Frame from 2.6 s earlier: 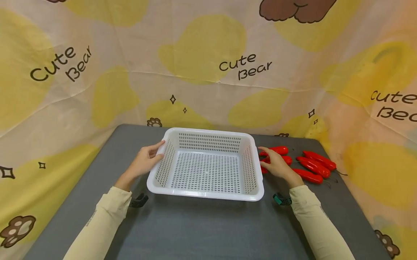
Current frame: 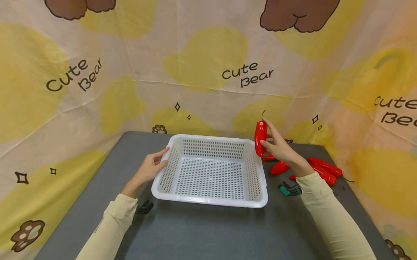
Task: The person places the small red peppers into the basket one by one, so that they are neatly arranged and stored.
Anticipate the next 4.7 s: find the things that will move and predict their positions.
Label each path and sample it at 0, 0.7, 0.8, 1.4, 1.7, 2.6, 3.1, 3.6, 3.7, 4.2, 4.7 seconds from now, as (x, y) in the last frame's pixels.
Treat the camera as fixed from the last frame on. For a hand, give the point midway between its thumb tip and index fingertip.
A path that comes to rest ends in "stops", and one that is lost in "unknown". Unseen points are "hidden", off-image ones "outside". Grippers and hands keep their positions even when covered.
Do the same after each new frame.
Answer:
small red pepper: (261, 138) (242, 139) (239, 139) (209, 142) (199, 146) (185, 158) (184, 167) (180, 171) stops
right hand: (259, 130) (239, 132) (236, 132) (206, 135) (197, 140) (180, 152) (179, 161) (177, 164) (177, 163) (179, 162) (193, 146)

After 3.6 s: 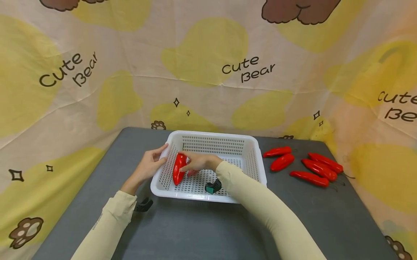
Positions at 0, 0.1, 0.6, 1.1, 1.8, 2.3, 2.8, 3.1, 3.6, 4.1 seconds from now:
right hand: (176, 161) (176, 161) (178, 159) (193, 143) (241, 134) (273, 145) (282, 152) (281, 155) stops

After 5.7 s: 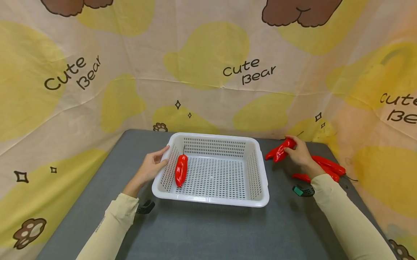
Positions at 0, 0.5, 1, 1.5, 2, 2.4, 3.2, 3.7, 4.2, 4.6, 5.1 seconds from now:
small red pepper: (283, 150) (283, 141) (273, 135) (255, 135) (235, 135) (219, 138) (210, 148) (207, 147) (204, 152) (200, 157) (198, 165)
right hand: (283, 142) (283, 132) (269, 126) (250, 124) (230, 125) (214, 128) (202, 139) (197, 137) (193, 145) (192, 151) (190, 160)

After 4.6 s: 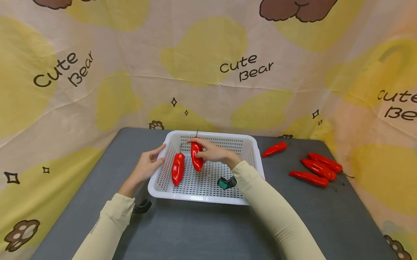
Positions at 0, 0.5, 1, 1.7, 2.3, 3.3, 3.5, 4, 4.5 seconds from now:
small red pepper: (197, 155) (194, 164) (188, 168) stops
right hand: (188, 150) (187, 158) (185, 162) (185, 166) (187, 161) (204, 139) (215, 133) (238, 127) (254, 128)

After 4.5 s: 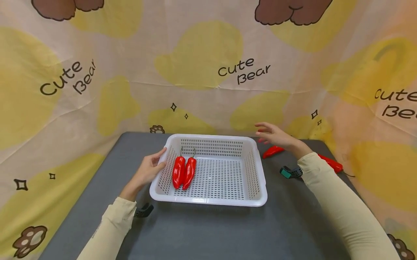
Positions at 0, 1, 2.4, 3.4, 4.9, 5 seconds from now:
small red pepper: (274, 151) (274, 151) (275, 155) (284, 157) (265, 135) (261, 135)
right hand: (253, 130) (271, 140) (273, 152) (279, 153) (261, 129) (258, 128)

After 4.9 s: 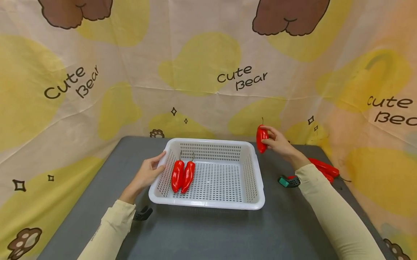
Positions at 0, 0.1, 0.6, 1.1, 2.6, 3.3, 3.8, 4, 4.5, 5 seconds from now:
small red pepper: (262, 139) (258, 138) (240, 135) (223, 139) (202, 170) (200, 178) stops
right hand: (259, 133) (256, 132) (237, 130) (221, 132) (196, 165) (195, 171) (195, 168) (195, 167) (195, 165) (196, 162)

